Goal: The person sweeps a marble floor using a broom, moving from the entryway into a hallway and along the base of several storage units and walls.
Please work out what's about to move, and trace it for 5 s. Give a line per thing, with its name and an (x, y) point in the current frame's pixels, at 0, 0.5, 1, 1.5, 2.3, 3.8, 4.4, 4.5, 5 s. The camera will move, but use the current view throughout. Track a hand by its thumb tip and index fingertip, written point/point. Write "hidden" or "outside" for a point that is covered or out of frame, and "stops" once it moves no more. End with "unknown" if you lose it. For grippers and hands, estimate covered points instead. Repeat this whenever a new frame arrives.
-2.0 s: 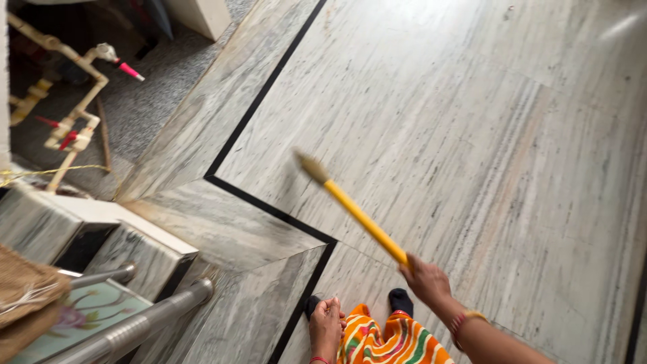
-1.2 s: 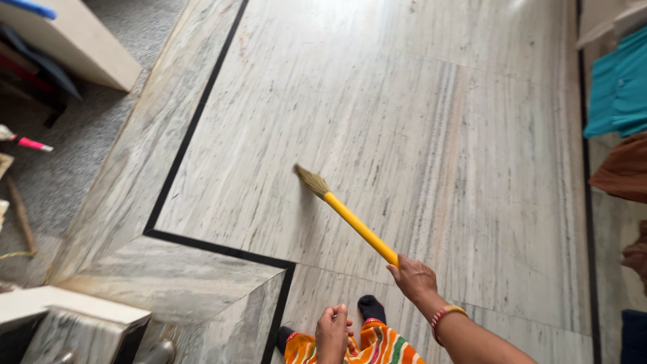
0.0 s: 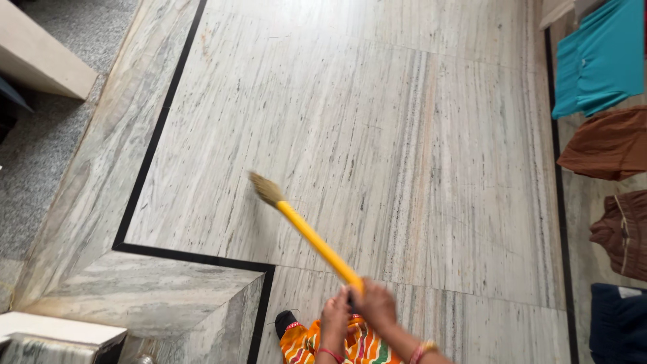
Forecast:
grass broom with yellow handle: (300, 224) (300, 220) (294, 297) (247, 208) (305, 245) (271, 135) (342, 195) (336, 179) (289, 96)
left hand: (343, 287)/(352, 300) (295, 309)/(279, 283) (263, 341)/(271, 315) (232, 284)/(229, 260) (265, 296)/(271, 276) (266, 202)/(258, 186) (302, 217)/(311, 215) (294, 211)/(299, 204) (273, 158)/(269, 143)
right hand: (352, 288)/(363, 288) (353, 299)/(353, 303) (348, 320)/(348, 330) (336, 318)/(336, 326) (366, 266)/(364, 280) (387, 223)/(385, 242) (386, 198)/(382, 217) (382, 191)/(378, 210) (344, 154)/(341, 175)

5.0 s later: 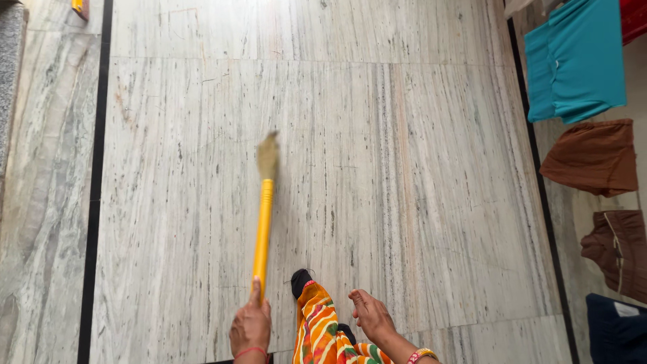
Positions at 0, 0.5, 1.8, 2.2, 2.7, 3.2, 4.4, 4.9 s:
grass broom with yellow handle: (265, 208) (331, 279) (317, 185) (262, 111) (354, 145) (293, 85) (304, 124) (292, 205)
left hand: (267, 302)/(256, 280) (295, 320)/(299, 312) (297, 234)/(292, 223) (278, 173)/(264, 163) (341, 169)/(325, 166) (311, 139)/(295, 145) (334, 163)/(319, 170) (367, 183)/(352, 190)
right hand: (354, 290)/(352, 301) (355, 273)/(354, 287) (348, 196)/(349, 215) (333, 160)/(332, 180) (337, 173)/(336, 192) (308, 128)/(308, 129) (325, 152)/(326, 166) (369, 193)/(351, 182)

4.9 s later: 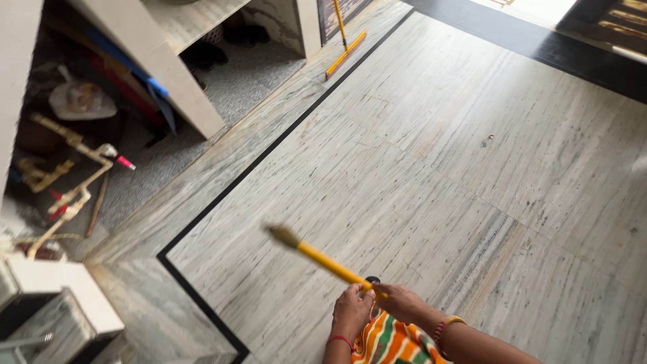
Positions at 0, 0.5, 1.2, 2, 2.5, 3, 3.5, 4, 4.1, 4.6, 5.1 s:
grass broom with yellow handle: (319, 258) (353, 300) (325, 281) (337, 213) (319, 251) (277, 242) (286, 243) (223, 255) (212, 286) (265, 199) (174, 273)
left hand: (372, 290)/(363, 287) (367, 312)/(355, 308) (381, 277)/(368, 275) (370, 250)/(358, 250) (338, 256)/(328, 256) (319, 251)/(311, 251) (293, 260)/(287, 260) (263, 255)/(260, 256) (256, 253)/(253, 254) (224, 255)/(222, 256) (199, 230)/(201, 232)
right hand: (376, 302)/(373, 283) (411, 324)/(402, 317) (396, 300)/(385, 292) (390, 253)/(385, 240) (372, 271)/(369, 267) (341, 273)/(334, 261) (330, 273)/(329, 266) (287, 285)/(285, 276) (276, 291)/(274, 286) (286, 236)/(292, 228) (227, 268)/(229, 263)

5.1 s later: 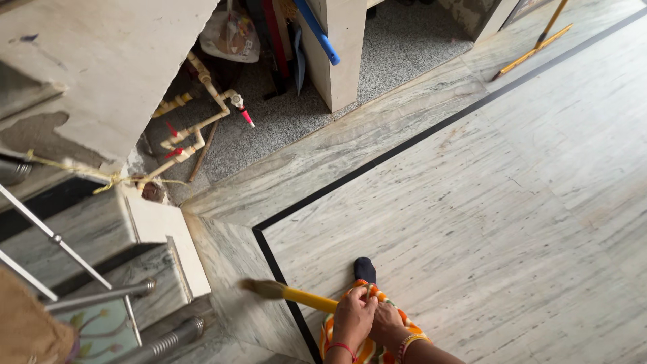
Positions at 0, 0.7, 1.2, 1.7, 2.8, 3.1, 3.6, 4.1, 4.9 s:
grass broom with yellow handle: (302, 297) (304, 229) (330, 225) (231, 243) (217, 198) (250, 186) (251, 171) (334, 159) (366, 169)
left hand: (374, 295)/(366, 289) (344, 252)/(336, 248) (298, 254)/(294, 247) (267, 265)/(266, 257) (252, 251)/(252, 244) (237, 232)/(237, 228) (267, 218)/(267, 216) (293, 220)/(291, 217) (360, 195)/(359, 195)
right hand: (363, 318)/(364, 311) (369, 291)/(367, 270) (364, 288)/(371, 274) (290, 305)/(285, 292) (246, 255)/(251, 247) (260, 242)/(270, 235) (266, 226)/(277, 219) (325, 211)/(337, 207) (372, 218)/(376, 217)

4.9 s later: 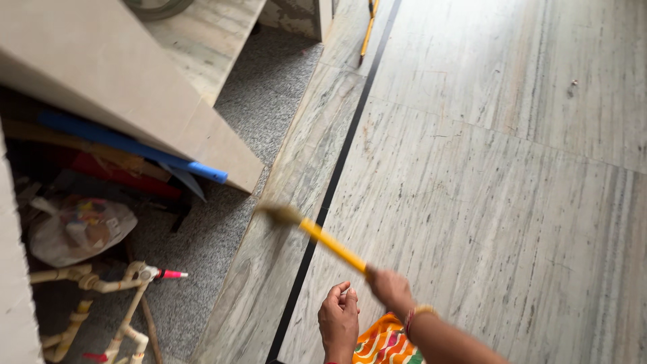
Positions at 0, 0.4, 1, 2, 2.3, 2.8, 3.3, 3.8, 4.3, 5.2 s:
grass broom with yellow handle: (325, 239) (344, 205) (372, 232) (421, 228) (442, 157) (351, 201) (420, 93) (327, 148) (409, 67) (282, 48)
left hand: (352, 290)/(349, 285) (376, 275)/(372, 272) (404, 268)/(397, 266) (448, 237)/(439, 235) (440, 210)/(431, 209) (416, 162)/(409, 165) (380, 122)/(376, 127) (373, 92)/(370, 98) (380, 57)/(376, 65) (334, 21)/(332, 27)
right hand: (368, 279)/(369, 273) (396, 258)/(392, 245) (432, 277)/(429, 268) (491, 275)/(487, 263) (485, 205)/(490, 195) (415, 231)/(415, 223) (437, 144)/(446, 138) (390, 165)/(387, 161) (435, 107)/(443, 104) (323, 62)/(314, 66)

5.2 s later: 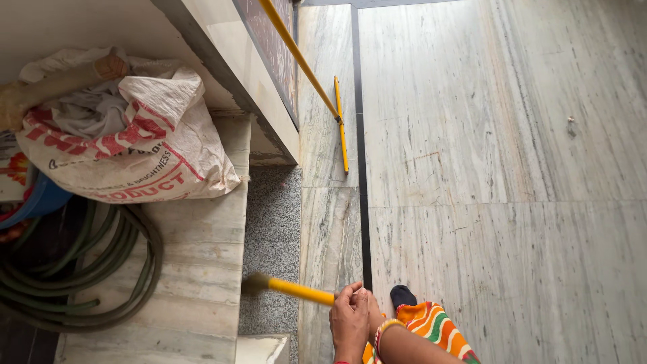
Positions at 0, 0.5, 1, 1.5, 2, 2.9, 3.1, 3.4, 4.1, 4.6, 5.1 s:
grass broom with yellow handle: (293, 290) (353, 214) (436, 284) (500, 363) (540, 339) (557, 338) (561, 316) (522, 304) (461, 339) (465, 249) outside
left hand: (363, 289)/(358, 284) (377, 279)/(373, 272) (461, 304)/(453, 295) outside outside outside outside (530, 349)/(526, 351) (435, 351)/(429, 347) (437, 298)/(434, 280) outside
right hand: (347, 291)/(338, 297) (383, 283)/(389, 273) (486, 350)/(490, 338) outside outside outside outside outside outside outside outside

